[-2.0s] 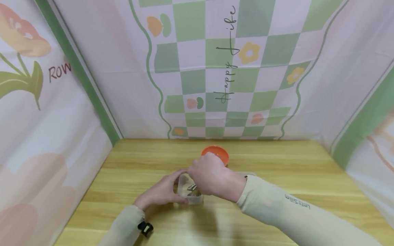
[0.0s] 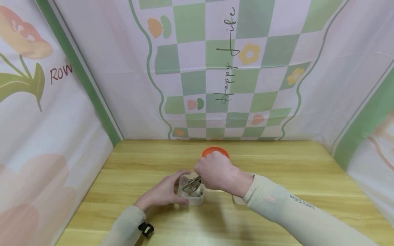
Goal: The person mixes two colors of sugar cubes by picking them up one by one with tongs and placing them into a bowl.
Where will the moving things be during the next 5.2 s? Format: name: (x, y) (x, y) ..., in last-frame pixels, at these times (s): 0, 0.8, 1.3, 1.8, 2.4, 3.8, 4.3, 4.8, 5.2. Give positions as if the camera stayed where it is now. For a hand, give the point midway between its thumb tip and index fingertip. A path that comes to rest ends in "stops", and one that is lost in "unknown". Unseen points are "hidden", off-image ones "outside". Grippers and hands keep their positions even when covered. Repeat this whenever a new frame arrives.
metal tongs with black grips: (196, 182) (199, 184) (201, 183) (206, 182) (210, 181) (220, 174) (225, 164) (228, 158) (229, 156)
brown sugar cube: hidden hidden hidden (189, 188) (192, 186) (200, 175) (204, 164) (208, 157) (211, 155)
right hand: (216, 175) (218, 176) (220, 182) (227, 183) (231, 185) (243, 180) (243, 167) (246, 161) (249, 162)

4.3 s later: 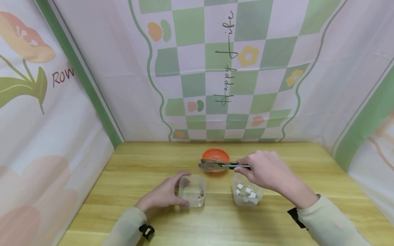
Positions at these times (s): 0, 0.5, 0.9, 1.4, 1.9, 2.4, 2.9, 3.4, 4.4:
metal tongs with black grips: (225, 165) (228, 158) (229, 157) (229, 156) (229, 157) (229, 159) (228, 166) (229, 169) (224, 173)
brown sugar cube: (204, 165) (208, 158) (211, 156) (212, 157) (213, 163) hidden hidden hidden hidden
right hand: (243, 168) (246, 162) (249, 163) (248, 161) (246, 161) (248, 163) (247, 169) (250, 176) (247, 178)

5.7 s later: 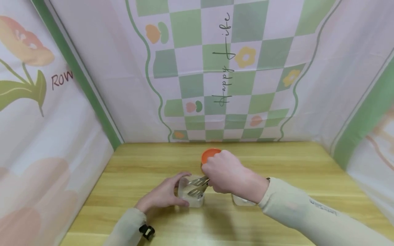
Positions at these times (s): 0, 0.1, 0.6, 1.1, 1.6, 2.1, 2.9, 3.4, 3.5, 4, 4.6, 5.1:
metal tongs with black grips: (204, 182) (202, 183) (196, 190) (196, 189) (197, 181) (199, 180) (199, 184) (200, 183) (200, 183) (202, 181) (206, 180) (209, 181)
right hand: (222, 181) (221, 179) (209, 176) (207, 176) (212, 173) (216, 174) (216, 176) (217, 175) (217, 176) (219, 179) (227, 182) (228, 184)

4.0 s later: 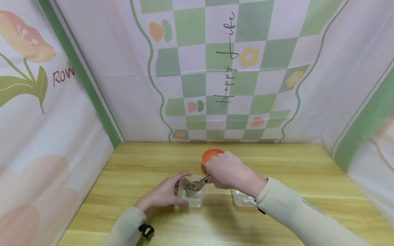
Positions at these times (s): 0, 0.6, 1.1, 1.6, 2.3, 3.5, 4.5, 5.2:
metal tongs with black grips: (203, 181) (207, 180) (210, 182) (213, 182) (219, 178) (232, 166) (229, 160) (230, 162)
brown sugar cube: (190, 187) (191, 185) (191, 184) (192, 183) (197, 176) (212, 159) (213, 156) hidden
right hand: (221, 180) (229, 183) (230, 184) (237, 187) (240, 184) (254, 176) (248, 169) (248, 170)

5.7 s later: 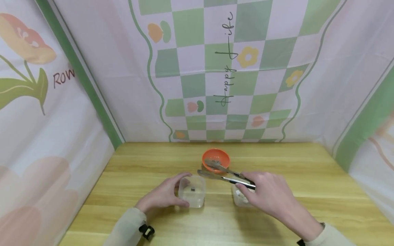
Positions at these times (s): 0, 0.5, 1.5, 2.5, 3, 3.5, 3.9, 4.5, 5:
metal tongs with black grips: (227, 176) (226, 186) (216, 187) (204, 183) (202, 183) (204, 184) (205, 184) (208, 187) (210, 187)
right hand: (246, 183) (246, 194) (236, 192) (221, 185) (220, 185) (221, 187) (224, 189) (228, 192) (230, 193)

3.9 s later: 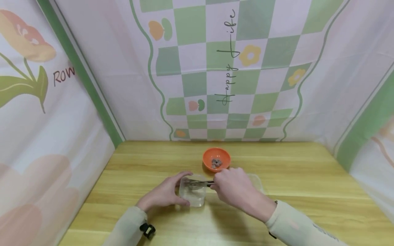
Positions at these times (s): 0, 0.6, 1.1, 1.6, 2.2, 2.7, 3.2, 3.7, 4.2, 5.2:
metal tongs with black grips: (206, 184) (209, 186) (211, 186) (214, 187) (215, 187) (215, 186) (217, 187) (220, 184) (227, 178) (234, 165)
brown sugar cube: hidden (191, 184) (192, 184) (193, 184) (193, 183) (193, 182) (195, 181) (196, 178) (203, 171) (213, 158)
right hand: (225, 188) (229, 192) (231, 193) (232, 193) (234, 193) (235, 194) (239, 195) (243, 194) (244, 185) (253, 173)

